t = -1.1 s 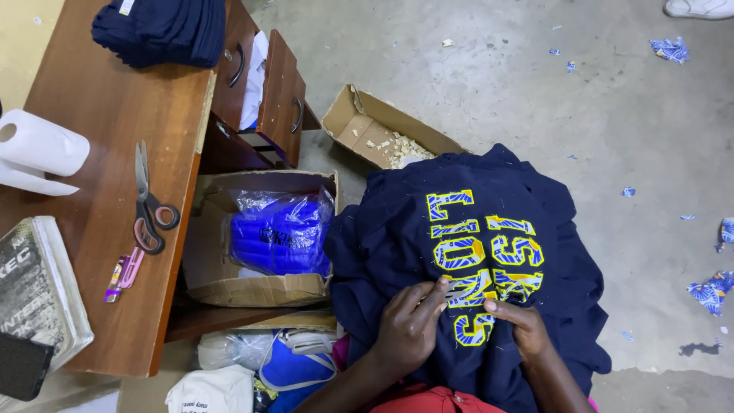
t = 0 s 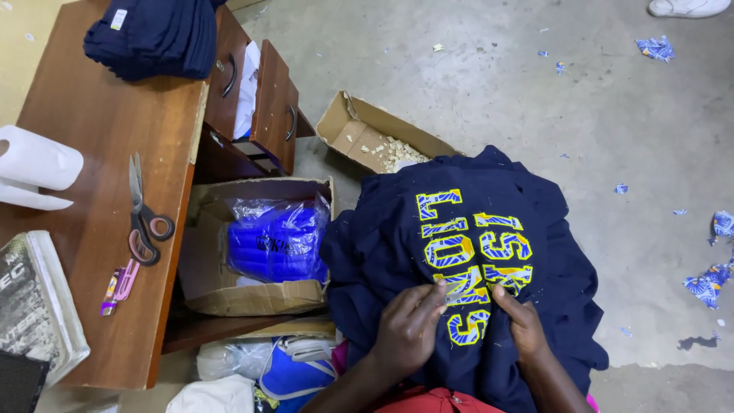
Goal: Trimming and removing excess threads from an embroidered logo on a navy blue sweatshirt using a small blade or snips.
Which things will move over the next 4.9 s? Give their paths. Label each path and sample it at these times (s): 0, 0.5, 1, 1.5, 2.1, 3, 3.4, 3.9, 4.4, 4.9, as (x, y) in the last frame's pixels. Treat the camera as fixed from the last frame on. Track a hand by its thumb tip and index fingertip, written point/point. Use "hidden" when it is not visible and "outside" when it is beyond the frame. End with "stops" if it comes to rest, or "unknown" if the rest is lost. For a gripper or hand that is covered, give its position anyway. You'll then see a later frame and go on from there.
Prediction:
small metal blade: (448, 286) (459, 287) (457, 286) (461, 295) (467, 303) hidden hidden hidden hidden (460, 294)
left hand: (439, 308)/(444, 281) (449, 313)/(455, 287) (447, 309)/(453, 285) (445, 310)/(453, 286) (452, 316)/(461, 293) (435, 354)/(457, 347) (464, 300)/(484, 272) (467, 307)/(481, 285) (429, 296)/(428, 271) (450, 305)/(452, 277)
right hand: (499, 291)/(484, 279) (493, 289)/(481, 278) (492, 288)/(480, 272) (491, 289)/(479, 272) (534, 297)/(520, 287) (497, 251)/(476, 257) (514, 274)/(506, 262) (499, 256)/(491, 250) (493, 295)/(490, 278) (487, 301)/(488, 279)

